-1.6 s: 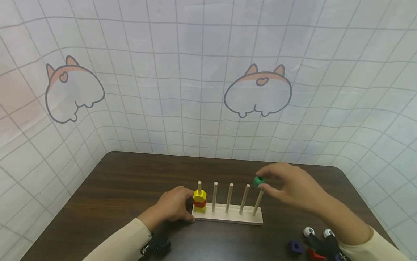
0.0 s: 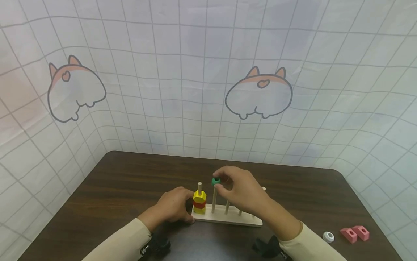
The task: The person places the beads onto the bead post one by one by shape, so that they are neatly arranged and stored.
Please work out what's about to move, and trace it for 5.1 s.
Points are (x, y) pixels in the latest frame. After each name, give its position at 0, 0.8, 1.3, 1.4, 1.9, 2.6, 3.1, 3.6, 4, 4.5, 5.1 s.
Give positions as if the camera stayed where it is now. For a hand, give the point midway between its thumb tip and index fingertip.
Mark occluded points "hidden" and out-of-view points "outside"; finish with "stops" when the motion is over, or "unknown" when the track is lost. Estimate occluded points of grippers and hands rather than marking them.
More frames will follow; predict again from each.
green round bead: (216, 181) (215, 191) (214, 198) (213, 201) (213, 207) stops
right hand: (214, 181) (216, 182) (220, 184) (220, 187) (218, 193) (228, 208) (253, 215) (272, 227) (280, 232) (286, 242) (285, 244)

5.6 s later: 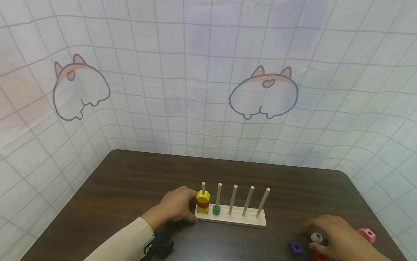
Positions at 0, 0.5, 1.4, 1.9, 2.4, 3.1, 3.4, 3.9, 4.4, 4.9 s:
white round bead: (317, 238) (316, 235) (280, 195) (269, 183) (245, 180) (222, 180) (219, 184) (219, 190) (217, 198) (217, 204)
right hand: (302, 235) (306, 231) (277, 194) (265, 182) (242, 179) (219, 178) (217, 182) (218, 182) (225, 182) (223, 189)

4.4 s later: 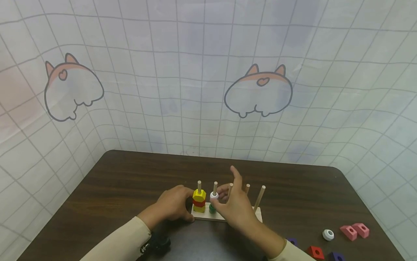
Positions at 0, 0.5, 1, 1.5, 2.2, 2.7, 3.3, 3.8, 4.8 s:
white round bead: (328, 235) (328, 235) (328, 235) (328, 235) (328, 235) (328, 235) (327, 236) (308, 228) (274, 191)
right hand: (221, 180) (219, 188) (226, 201) (249, 213) (294, 217) (306, 224) (312, 226) (302, 224) (269, 189)

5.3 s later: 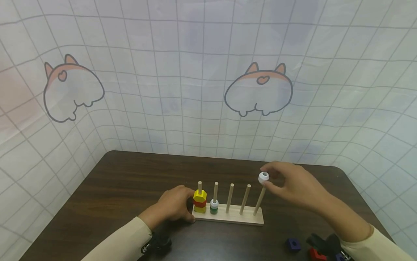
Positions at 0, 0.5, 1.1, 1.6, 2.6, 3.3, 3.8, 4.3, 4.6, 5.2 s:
white round bead: (264, 178) (246, 179) (225, 179) (217, 181) (214, 198) stops
purple square bead: (293, 244) (293, 244) (293, 244) (293, 244) (293, 244) (293, 244) (293, 244) (293, 244) (294, 244) (288, 223)
right hand: (260, 176) (242, 177) (223, 178) (214, 181) (213, 188) (235, 192) (267, 200) (286, 233) (288, 242) (282, 220)

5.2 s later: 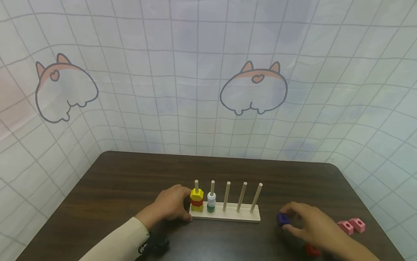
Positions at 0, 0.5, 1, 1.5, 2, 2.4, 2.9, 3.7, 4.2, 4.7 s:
purple square bead: (283, 220) (275, 190) (254, 178) (238, 178) (228, 180) (228, 185) (227, 196) (225, 208) stops
right hand: (278, 217) (271, 190) (251, 179) (234, 178) (226, 179) (226, 184) (233, 183) (231, 192) (237, 201) (264, 217)

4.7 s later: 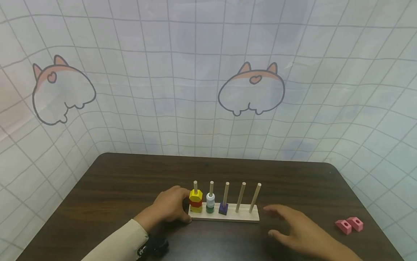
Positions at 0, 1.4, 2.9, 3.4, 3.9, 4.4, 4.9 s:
red square bead: hidden (309, 243) (270, 187) (260, 178) (242, 178) (230, 179) (228, 185)
right hand: (263, 217) (300, 240) (264, 186) (254, 179) (238, 177) (227, 176) (225, 180)

